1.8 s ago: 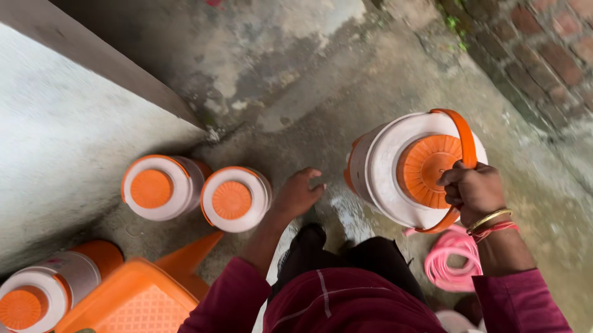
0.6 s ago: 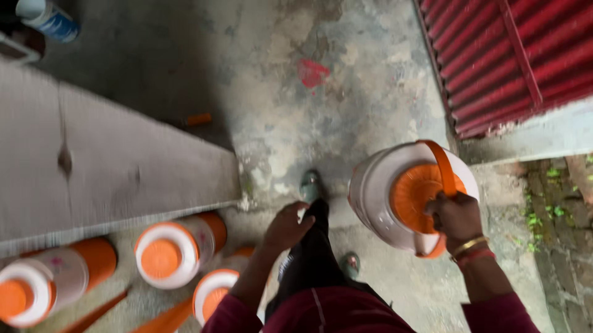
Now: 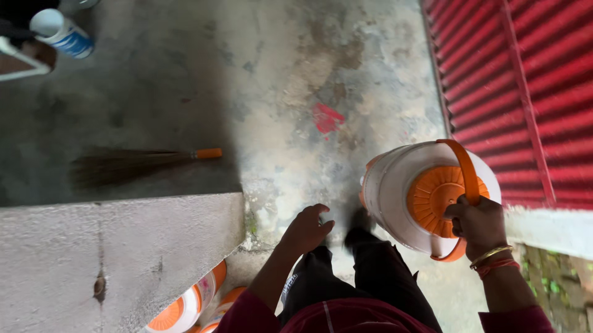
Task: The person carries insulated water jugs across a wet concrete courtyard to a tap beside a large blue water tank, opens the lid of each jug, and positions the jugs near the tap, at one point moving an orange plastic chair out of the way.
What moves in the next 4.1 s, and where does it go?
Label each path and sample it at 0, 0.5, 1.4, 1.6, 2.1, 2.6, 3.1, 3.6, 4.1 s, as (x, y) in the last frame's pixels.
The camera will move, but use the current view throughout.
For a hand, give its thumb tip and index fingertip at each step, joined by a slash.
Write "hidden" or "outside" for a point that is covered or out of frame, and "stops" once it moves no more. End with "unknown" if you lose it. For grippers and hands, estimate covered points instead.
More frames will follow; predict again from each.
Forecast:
white and orange insulated jug: (429, 198) (389, 104) (255, 40) (229, 17) outside outside outside outside outside
left hand: (334, 222)/(328, 208) (322, 177)/(312, 170) (252, 123)/(245, 126) (240, 111)/(232, 114) (211, 56)/(202, 63) (192, 12)/(185, 22) outside/(161, 5) (128, 6)/(127, 19) (145, 22)/(142, 39)
right hand: (448, 213)/(463, 212) (403, 117)/(410, 107) (293, 35)/(295, 22) (269, 18)/(270, 2) outside outside outside outside outside

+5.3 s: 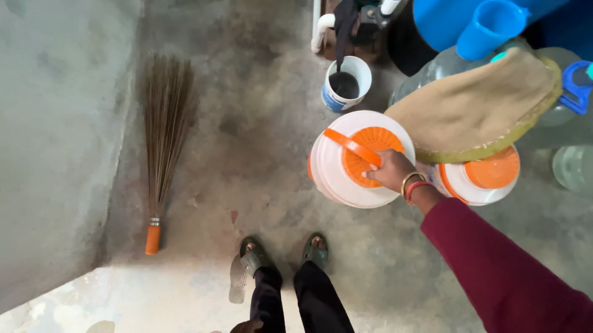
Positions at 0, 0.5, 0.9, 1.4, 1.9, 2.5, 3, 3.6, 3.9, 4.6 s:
white and orange insulated jug: (359, 159) (362, 145) (364, 139) (362, 139) (361, 142) (362, 138) (362, 138) (362, 138) hidden hidden
left hand: (280, 324)/(272, 298) (285, 318)/(273, 291) (283, 314)/(272, 291) (286, 307)/(275, 288) (291, 294)/(278, 275) (278, 301)/(252, 265) outside/(143, 325) outside outside outside
right hand: (356, 173)/(367, 164) (349, 159)/(366, 152) (359, 147)/(370, 138) (360, 144)/(370, 133) (375, 134)/(379, 118) (337, 219)/(340, 199) (234, 265)/(237, 227) outside outside outside

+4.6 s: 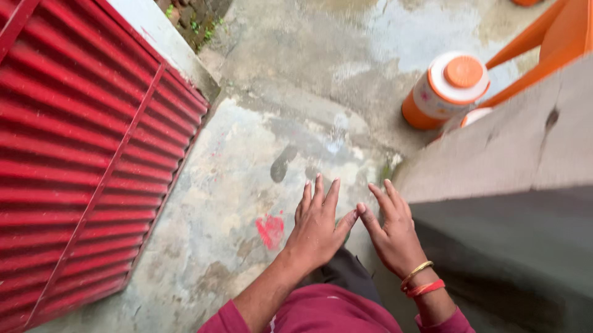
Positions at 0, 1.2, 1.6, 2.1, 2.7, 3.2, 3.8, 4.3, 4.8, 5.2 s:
orange plastic chair: (563, 42) (563, 42) (563, 42) (563, 42) (563, 42) (563, 42) outside (578, 60) (575, 40) outside
left hand: (355, 213)/(333, 177) outside outside outside outside outside outside outside outside outside
right hand: (361, 209)/(372, 185) outside outside outside outside outside outside outside outside outside

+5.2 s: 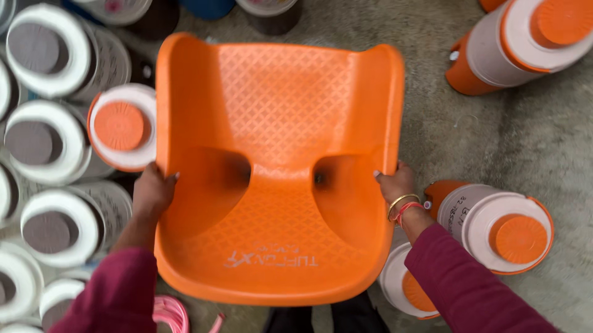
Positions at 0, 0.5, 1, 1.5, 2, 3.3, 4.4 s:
orange plastic chair: (278, 171) (266, 135) stops
left hand: (184, 170)/(164, 165) (246, 163)/(229, 140) (422, 223)/(398, 157) (550, 104)/(514, 48) outside outside outside
right hand: (369, 162)/(379, 153) (383, 194)/(406, 174) (443, 228)/(468, 203) (589, 92)/(592, 73) outside outside outside

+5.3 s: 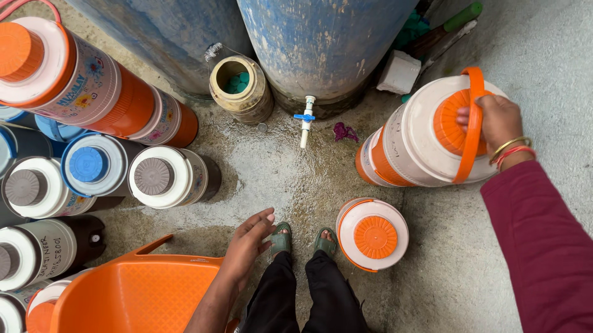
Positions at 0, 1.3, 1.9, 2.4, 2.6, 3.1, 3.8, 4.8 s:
white and orange insulated jug: (443, 132) (407, 139) (328, 178) (298, 208) (300, 220) (330, 234) (356, 313) outside
left hand: (268, 217)/(273, 211) (277, 210)/(284, 202) (272, 208)/(280, 200) (288, 216)/(303, 218) (307, 240)/(316, 247) (293, 238)/(304, 227) (352, 306)/(354, 296) outside
right hand: (478, 95)/(468, 96) (417, 143)/(434, 134) (322, 200)/(330, 193) (296, 239)/(303, 237) (305, 227)/(302, 238) (315, 250)/(341, 265) outside outside

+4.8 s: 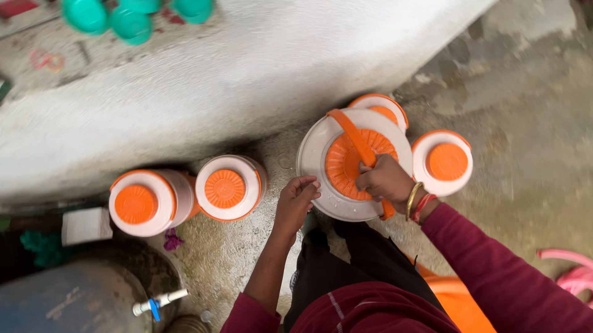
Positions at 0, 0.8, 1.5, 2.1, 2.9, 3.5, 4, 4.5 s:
white and orange insulated jug: (354, 165) (462, 169) (533, 179) outside outside outside outside outside
left hand: (315, 184)/(316, 180) (382, 165)/(378, 161) (468, 160)/(457, 157) (506, 136)/(497, 135) (533, 127)/(522, 119) outside outside outside
right hand: (360, 186)/(379, 176) (451, 180)/(474, 178) (517, 184)/(533, 188) (589, 191)/outside outside outside outside outside

